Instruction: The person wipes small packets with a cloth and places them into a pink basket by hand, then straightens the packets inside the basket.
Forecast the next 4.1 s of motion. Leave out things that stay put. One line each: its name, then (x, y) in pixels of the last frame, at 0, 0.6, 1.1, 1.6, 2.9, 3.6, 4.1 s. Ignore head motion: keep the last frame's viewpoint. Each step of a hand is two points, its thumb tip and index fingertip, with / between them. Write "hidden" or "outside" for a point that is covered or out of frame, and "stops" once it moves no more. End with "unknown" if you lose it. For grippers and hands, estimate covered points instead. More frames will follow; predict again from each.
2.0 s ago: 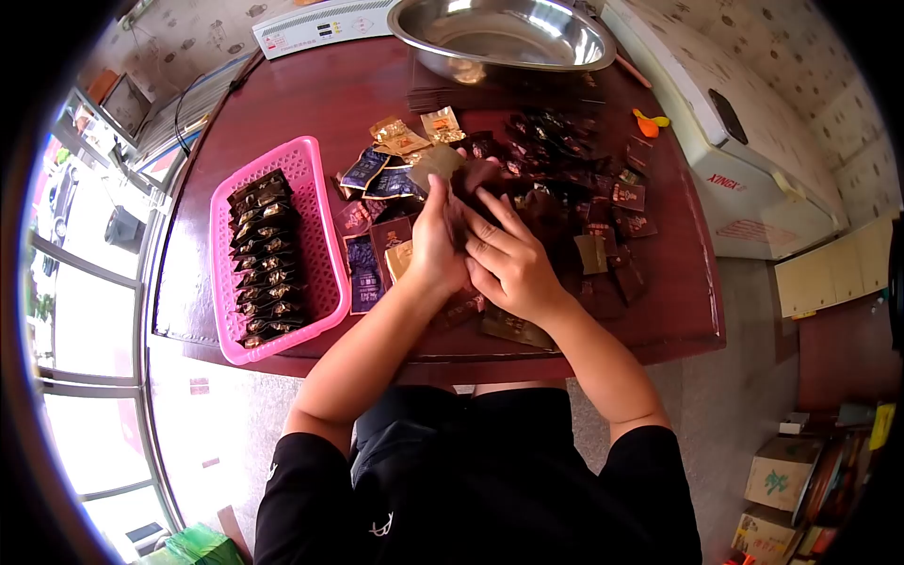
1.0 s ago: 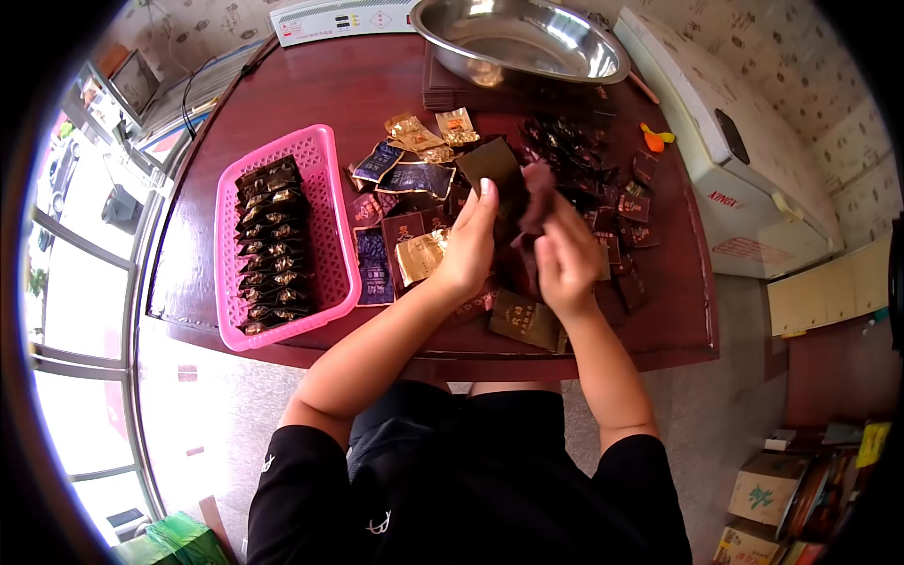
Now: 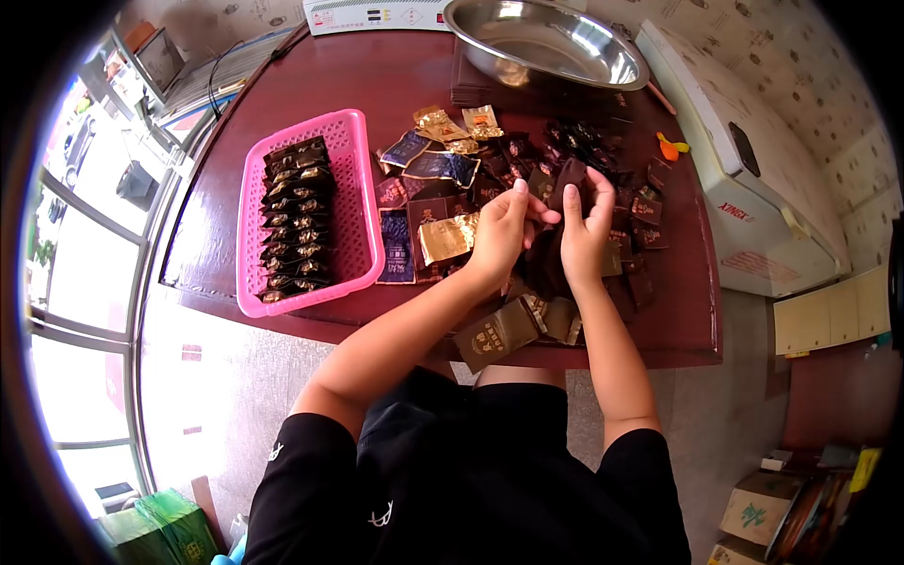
dark maroon cloth: (568, 191) (552, 251) (495, 232) (403, 188) (396, 186) (398, 182) (586, 169)
olive-gold foil tea packet: (497, 333) (519, 312) (376, 171) (300, 164) (299, 157) (308, 161) hidden
left hand: (520, 180)/(543, 208) (509, 318)/(495, 300) (350, 159)/(345, 146) (284, 143)/(284, 139) (287, 156)/(285, 158) (304, 156)/(295, 149) (380, 185)/(366, 145)
right hand: (572, 185)/(583, 170) (571, 217)/(552, 205) (424, 164)/(421, 147) (323, 148)/(327, 133) (335, 177)/(339, 161) (336, 158)/(350, 131) (603, 76)/(606, 68)

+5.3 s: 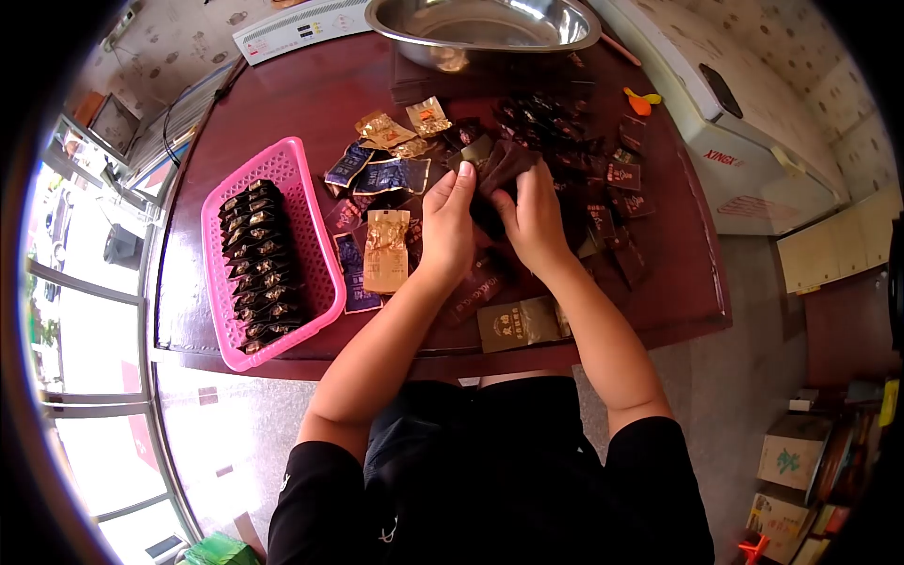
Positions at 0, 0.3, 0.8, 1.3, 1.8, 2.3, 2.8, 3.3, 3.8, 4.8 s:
dark maroon cloth: (504, 169) (529, 186) (507, 172) (523, 165) (551, 175) (578, 175) (505, 197) (560, 192) (535, 218) (499, 239)
olive-gold foil tea packet: (476, 153) (491, 177) (445, 158) (457, 152) (486, 151) (540, 179) (517, 211) (487, 143) (507, 159) (493, 158)
left hand: (464, 163)/(484, 163) (471, 167)/(493, 167) (419, 163)/(436, 150) (478, 171)/(477, 162) (483, 170)/(482, 153) (537, 219)/(534, 182) (514, 230)/(514, 208) (483, 168)/(487, 130) (507, 181)/(500, 143) (451, 160)/(506, 162)
right hand: (493, 185)/(503, 157) (534, 160)/(517, 156) (483, 199)/(490, 173) (515, 174)/(518, 148) (567, 164)/(554, 162) (580, 153)/(572, 151) (516, 183)/(513, 162) (585, 148)/(585, 143) (526, 181)/(527, 165) (483, 218)/(483, 207)

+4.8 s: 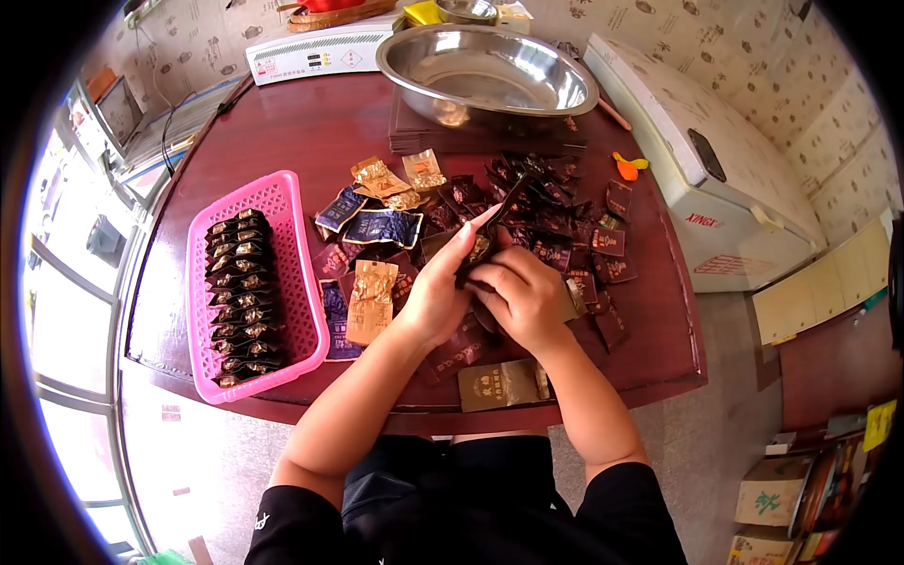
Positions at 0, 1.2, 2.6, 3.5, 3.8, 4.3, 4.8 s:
dark maroon cloth: (489, 304) (521, 299) (516, 258) (557, 253) (500, 220) (544, 226) (489, 264)
olive-gold foil tea packet: (494, 226) (506, 233) (500, 222) (506, 264) (493, 255) (471, 240) (448, 225)
left hand: (448, 221)/(501, 227) (476, 237)/(503, 241) (492, 238)/(505, 234) (502, 257)/(511, 251) (498, 257)/(507, 231) (512, 296)/(530, 292) (426, 205)/(452, 198)
right hand: (474, 281)/(476, 271) (517, 264)/(520, 252) (497, 257)/(502, 236) (576, 226)/(571, 213) (475, 275)/(488, 225) (555, 236)/(574, 200) (485, 273)/(492, 256)

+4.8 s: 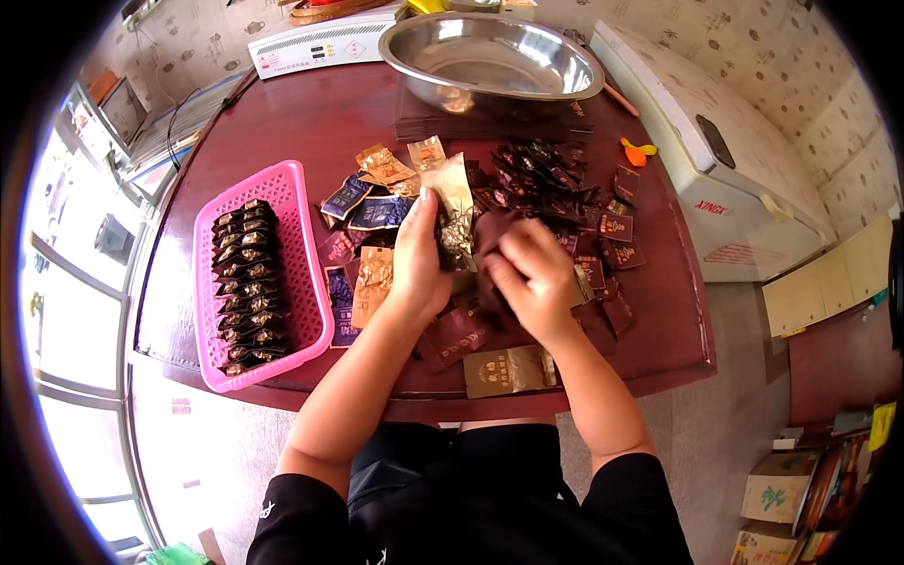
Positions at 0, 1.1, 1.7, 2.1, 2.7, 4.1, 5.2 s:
dark maroon cloth: (493, 247) (509, 248) (479, 283) (494, 281) (508, 272) (520, 273) (504, 279)
olive-gold foil tea packet: (452, 209) (483, 239) (469, 217) (460, 196) (466, 213) (457, 180) (426, 190)
left hand: (429, 189)/(456, 182) (475, 205)/(501, 214) (453, 195)/(479, 202) (457, 200)/(463, 179) (477, 213)/(479, 210) (452, 198)/(464, 191) (417, 203)/(425, 183)
right hand: (489, 257)/(495, 239) (513, 252)/(515, 242) (489, 276)/(482, 270) (494, 245)/(513, 233) (518, 228)/(523, 210) (538, 232)/(536, 219) (505, 257)/(500, 230)

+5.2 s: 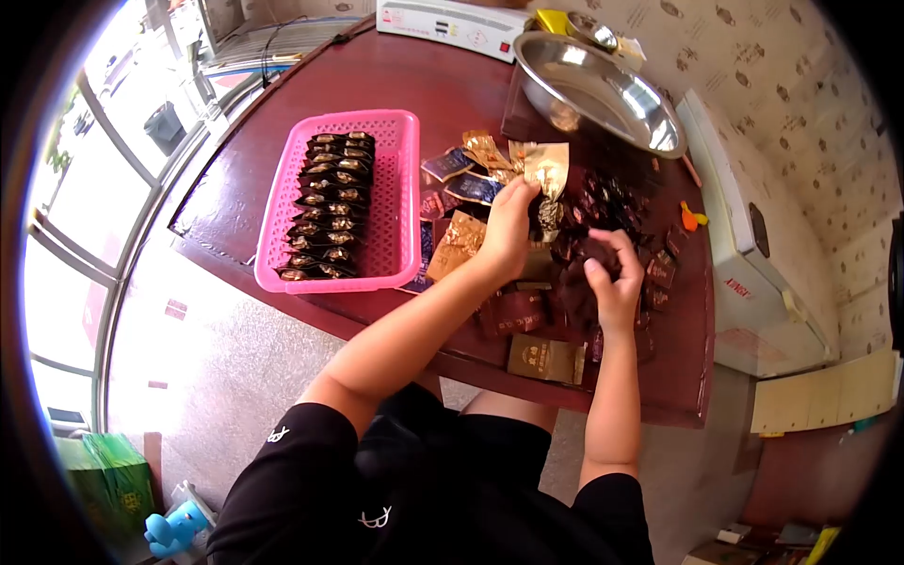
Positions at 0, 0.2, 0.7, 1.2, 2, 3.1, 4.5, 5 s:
dark maroon cloth: (582, 275) (565, 291) (560, 278) (552, 277) (575, 276) (580, 219) (613, 222) (637, 238)
olive-gold foil tea packet: (545, 184) (527, 186) (324, 135) hidden hidden hidden hidden hidden
olive-gold foil tea packet: (537, 263) (537, 263) (537, 263) (537, 263) (535, 235) (577, 196) hidden (560, 199)
left hand: (535, 190)/(544, 178) (533, 205)/(544, 164) (327, 123)/(336, 105) (334, 140)/(326, 146) (539, 270)/(525, 245) (550, 202)/(594, 204) (575, 242)/(581, 243) (546, 184)/(571, 184)
right hand: (589, 258)/(591, 237) (565, 258)/(571, 248) (539, 256)/(545, 250) (531, 260)/(538, 253) (587, 241)/(591, 249) (555, 264)/(571, 217) (579, 273)/(594, 214) (610, 287)/(627, 218)

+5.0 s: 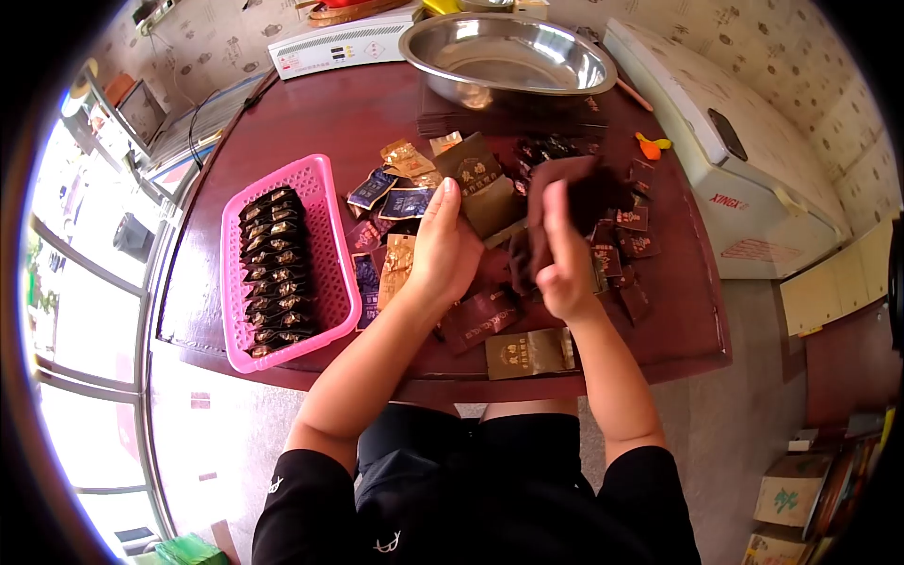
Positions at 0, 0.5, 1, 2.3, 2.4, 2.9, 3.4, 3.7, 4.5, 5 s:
dark maroon cloth: (565, 201) (548, 198) (525, 215) (523, 214) (514, 215) (510, 226) (509, 260) (511, 229) (530, 266) (516, 254)
olive-gold foil tea packet: (479, 185) (478, 184) (459, 173) (486, 205) (472, 193) (458, 183) (457, 187) (464, 187) (512, 210) (502, 194)
left hand: (450, 178)/(481, 166) (449, 183)/(487, 172) (438, 177)/(476, 163) (484, 187)/(494, 193) (466, 177)/(473, 197) (451, 179)/(452, 195) (449, 184)/(444, 190) (455, 187)/(457, 183) (505, 213)/(488, 215) (492, 218)/(519, 186)
right hand: (547, 268)/(550, 180) (500, 230)/(506, 179) (511, 243)/(507, 225) (499, 255)/(516, 199) (488, 269)/(498, 213) (481, 268)/(492, 230) (488, 249)/(496, 232) (506, 241)/(513, 220) (513, 223)/(522, 211) (518, 239)/(519, 207)

